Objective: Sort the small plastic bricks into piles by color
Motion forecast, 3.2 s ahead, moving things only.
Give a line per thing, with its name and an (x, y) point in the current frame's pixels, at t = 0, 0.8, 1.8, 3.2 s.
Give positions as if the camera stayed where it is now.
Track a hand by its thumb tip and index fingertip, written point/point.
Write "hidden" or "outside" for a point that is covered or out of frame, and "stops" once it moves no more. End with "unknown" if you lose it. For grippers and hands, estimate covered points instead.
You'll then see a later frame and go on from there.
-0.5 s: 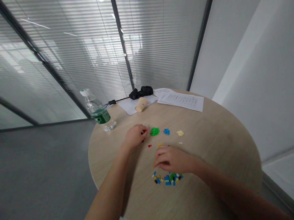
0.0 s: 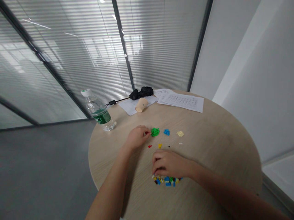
small blue plastic brick: (154, 174) (169, 131) hidden hidden
right hand: (154, 174)/(153, 176) (169, 132)/(169, 133) (168, 130)/(165, 130) (154, 175)/(149, 180)

